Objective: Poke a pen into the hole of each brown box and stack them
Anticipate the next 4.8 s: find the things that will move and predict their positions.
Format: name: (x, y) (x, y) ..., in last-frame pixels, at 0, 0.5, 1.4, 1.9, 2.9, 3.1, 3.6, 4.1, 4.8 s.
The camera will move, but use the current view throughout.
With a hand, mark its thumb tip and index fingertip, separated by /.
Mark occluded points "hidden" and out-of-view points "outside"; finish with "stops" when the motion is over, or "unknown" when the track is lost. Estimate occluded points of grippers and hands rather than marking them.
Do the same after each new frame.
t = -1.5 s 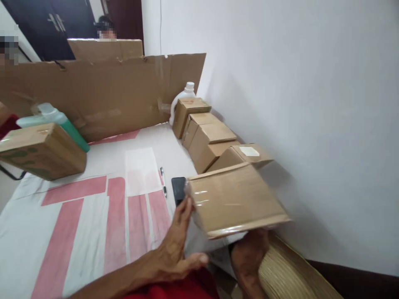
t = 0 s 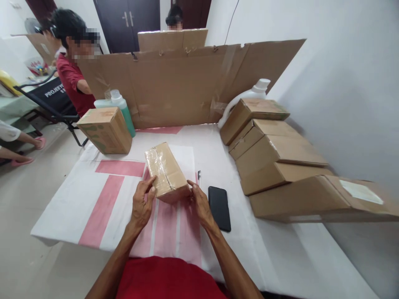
plain taped brown box: (167, 172) (172, 173) (161, 186) (173, 219) (180, 231) (179, 231) (178, 229) stops
pen: (199, 178) (199, 178) (199, 178) (199, 178) (199, 178) (199, 178) (196, 181) (221, 192) (224, 190)
left hand: (154, 188)/(156, 177) (144, 179)/(145, 165) (145, 187)/(146, 187) (162, 189)/(160, 179) (188, 189)/(182, 192) (189, 189)/(187, 187) (189, 194)/(190, 195) (189, 207)/(178, 186) (189, 206)/(177, 188)
right hand: (194, 184)/(185, 181) (199, 181)/(193, 172) (178, 183)/(175, 181) (191, 222)/(182, 217) (193, 191)/(188, 189) (195, 190)/(189, 189) (198, 194)/(199, 196) (200, 185)/(199, 186) (204, 187)/(203, 189)

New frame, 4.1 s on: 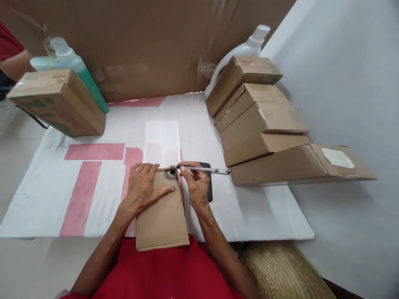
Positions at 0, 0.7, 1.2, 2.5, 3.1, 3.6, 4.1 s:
plain taped brown box: (161, 212) (160, 211) (161, 213) (158, 226) (159, 223) (161, 219) (162, 215)
pen: (204, 169) (207, 167) (181, 158) (181, 161) stops
black smartphone: (207, 183) (207, 183) (207, 183) (174, 187) (179, 186) (184, 183) (207, 175)
left hand: (172, 188)/(160, 168) (172, 187)/(159, 170) (171, 186)/(160, 170) (154, 180)/(157, 178) (158, 180)/(157, 175) (162, 181)/(159, 170) (169, 184)/(160, 167)
right hand: (182, 166)/(181, 166) (187, 167)/(187, 168) (179, 170)/(180, 171) (187, 174)/(160, 190) (192, 175)/(167, 182) (199, 175)/(175, 179) (213, 169)/(210, 178)

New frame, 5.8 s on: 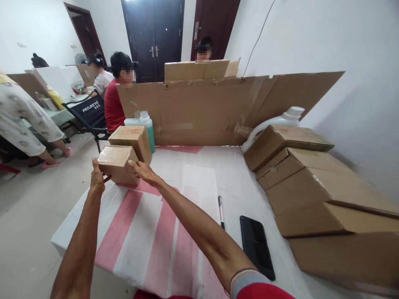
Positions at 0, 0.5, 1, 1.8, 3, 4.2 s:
plain taped brown box: (118, 164) (140, 170) stops
narrow brown box with white label: (346, 270) (346, 270) (346, 270) (185, 215) (207, 209) (206, 269)

